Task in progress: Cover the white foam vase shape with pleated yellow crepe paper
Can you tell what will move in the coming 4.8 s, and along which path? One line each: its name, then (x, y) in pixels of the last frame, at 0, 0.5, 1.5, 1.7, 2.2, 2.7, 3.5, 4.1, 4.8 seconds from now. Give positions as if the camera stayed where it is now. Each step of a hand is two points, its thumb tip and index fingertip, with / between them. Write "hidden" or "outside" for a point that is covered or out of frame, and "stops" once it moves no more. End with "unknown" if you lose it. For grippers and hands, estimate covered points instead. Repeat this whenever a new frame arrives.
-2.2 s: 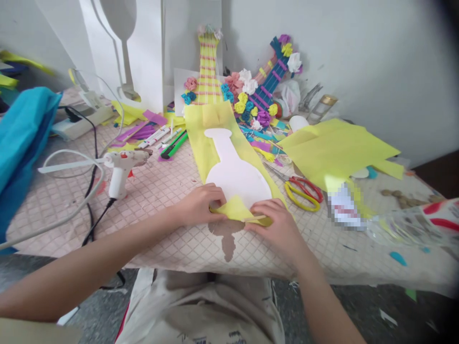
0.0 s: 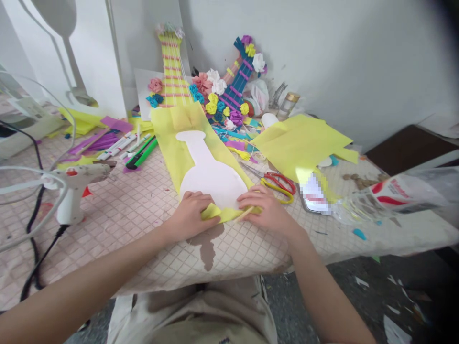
yellow crepe paper sheet: (182, 155) (182, 155) (183, 155) (183, 155) (182, 155) (179, 157) (177, 158) (177, 157) (174, 160)
wooden stick: (245, 213) (251, 212) (244, 210) (249, 210) (242, 214) (242, 214) (245, 219) (245, 223) (238, 250)
left hand: (220, 218)/(213, 214) (219, 219)/(220, 212) (219, 219)/(214, 218) (219, 218)/(216, 218) (220, 219)/(223, 207) (200, 231)/(210, 211) (179, 221)/(188, 228) (179, 219)/(187, 225) (169, 235)/(191, 228)
right hand: (239, 217)/(239, 212) (246, 206)/(242, 210) (237, 214)/(237, 208) (243, 207)/(239, 209) (236, 213)/(235, 210) (235, 214)/(235, 211) (238, 217)/(236, 212) (238, 218)/(235, 213) (232, 233)/(224, 227)

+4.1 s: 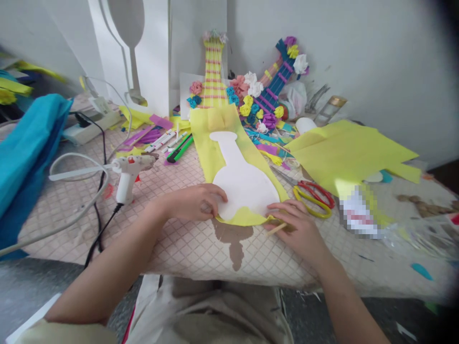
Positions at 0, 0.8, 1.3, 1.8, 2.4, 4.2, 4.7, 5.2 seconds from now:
white foam vase shape: (241, 177) (240, 181) (240, 184) (238, 184) (240, 184) (238, 187) stops
white hot glue gun: (130, 169) (130, 169) (130, 169) (129, 169) (175, 209) (180, 234) (186, 236) (185, 236)
wooden stick: (277, 229) (270, 256) (265, 270) (264, 271) (212, 248) (206, 260) (210, 259) (212, 257)
left hand: (211, 214)/(219, 221) (204, 227)/(224, 224) (188, 222)/(199, 217) (138, 182)/(131, 181) (170, 225)/(170, 226) (172, 243)/(165, 250) stops
right hand: (268, 223)/(266, 217) (264, 237)/(256, 230) (262, 246)/(254, 245) (246, 256)/(236, 243) (217, 237)/(214, 223) (221, 245)/(211, 234) stops

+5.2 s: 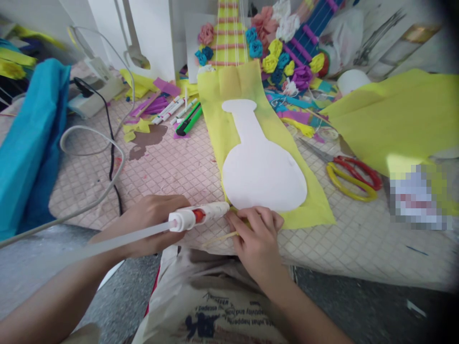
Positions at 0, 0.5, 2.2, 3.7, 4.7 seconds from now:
white hot glue gun: (198, 215) (198, 214) (158, 169) (132, 153) (132, 153)
wooden stick: (227, 236) (227, 236) (222, 233) (241, 234) (298, 251)
left hand: (188, 222)/(179, 227) (188, 222)/(178, 229) (157, 180)/(156, 181) (221, 205)/(244, 193) (236, 197)/(235, 197)
right hand: (235, 223)/(226, 215) (234, 224)/(226, 214) (228, 222)/(226, 215) (248, 212)/(245, 213) (275, 229)/(284, 211)

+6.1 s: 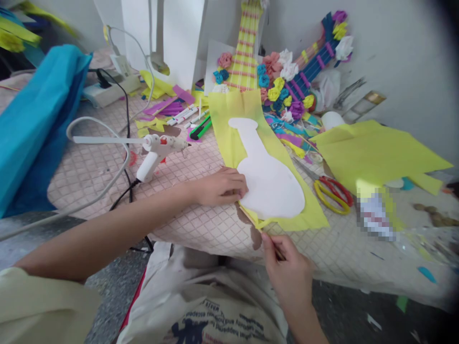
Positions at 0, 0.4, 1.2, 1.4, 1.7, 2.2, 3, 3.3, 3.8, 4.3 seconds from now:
white foam vase shape: (264, 175) (269, 174) (291, 173) (290, 172) (288, 173) (263, 160) (257, 154) (256, 154) (259, 154) (258, 158)
yellow crepe paper sheet: (234, 147) (238, 146) (255, 134) (254, 134) (253, 134) (228, 131) (219, 128) (219, 128) (222, 129) (221, 134)
wooden stick: (258, 228) (268, 228) (294, 232) (296, 225) (298, 221) (296, 220) (283, 204) (280, 202) (279, 209) (272, 206)
left hand: (241, 199)/(243, 200) (239, 189)/(254, 188) (266, 185)/(283, 181) (265, 182)/(284, 178) (263, 183)/(284, 178) (262, 183)/(282, 177) (260, 186)/(271, 175) (261, 179)/(267, 179) (263, 182)/(268, 180) (259, 181)/(268, 185)
right hand: (265, 237)/(267, 247) (278, 238)/(273, 241) (314, 254)/(311, 258) (313, 244)/(311, 251) (311, 236)/(306, 248) (314, 230)/(302, 241) (298, 217)/(292, 223) (293, 213)/(290, 224) (293, 214)/(296, 235) (287, 216)/(291, 237)

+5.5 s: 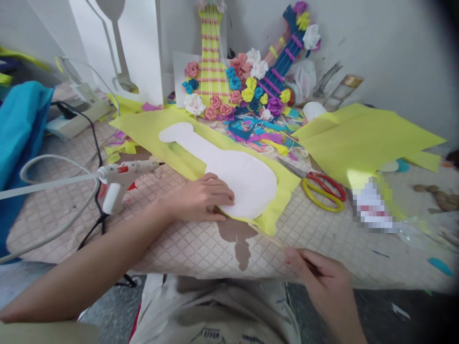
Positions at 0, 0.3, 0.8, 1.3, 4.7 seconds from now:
wooden stick: (273, 241) (287, 238) (290, 239) (294, 241) (318, 230)
left hand: (228, 219)/(235, 209) (226, 212)/(230, 211) (223, 211)/(234, 208) (222, 210)/(232, 211) (173, 223)/(180, 214)
right hand: (286, 253)/(286, 270) (299, 249)/(295, 256) (301, 247)/(296, 256) (297, 245)/(292, 254) (312, 239)/(307, 234)

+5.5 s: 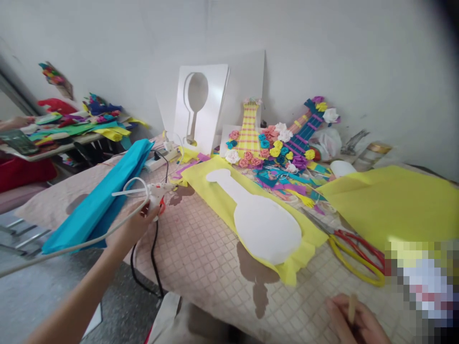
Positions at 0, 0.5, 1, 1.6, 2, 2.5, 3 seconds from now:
white foam vase shape: (257, 219) (257, 219) (257, 219) (257, 219) (257, 219) (266, 198) (298, 153)
yellow crepe paper sheet: (220, 201) (220, 201) (220, 201) (220, 201) (220, 201) (230, 183) (275, 116)
white hot glue gun: (156, 196) (170, 197) (161, 198) stops
wooden stick: hidden hidden (352, 313) (353, 311) (335, 245) (359, 250) (391, 182)
left hand: (160, 206)/(154, 211) (175, 210)/(167, 213) (171, 209)/(158, 216) (173, 231)/(167, 235) (231, 230)/(235, 229) (264, 220)/(260, 210) (269, 180)/(269, 170)

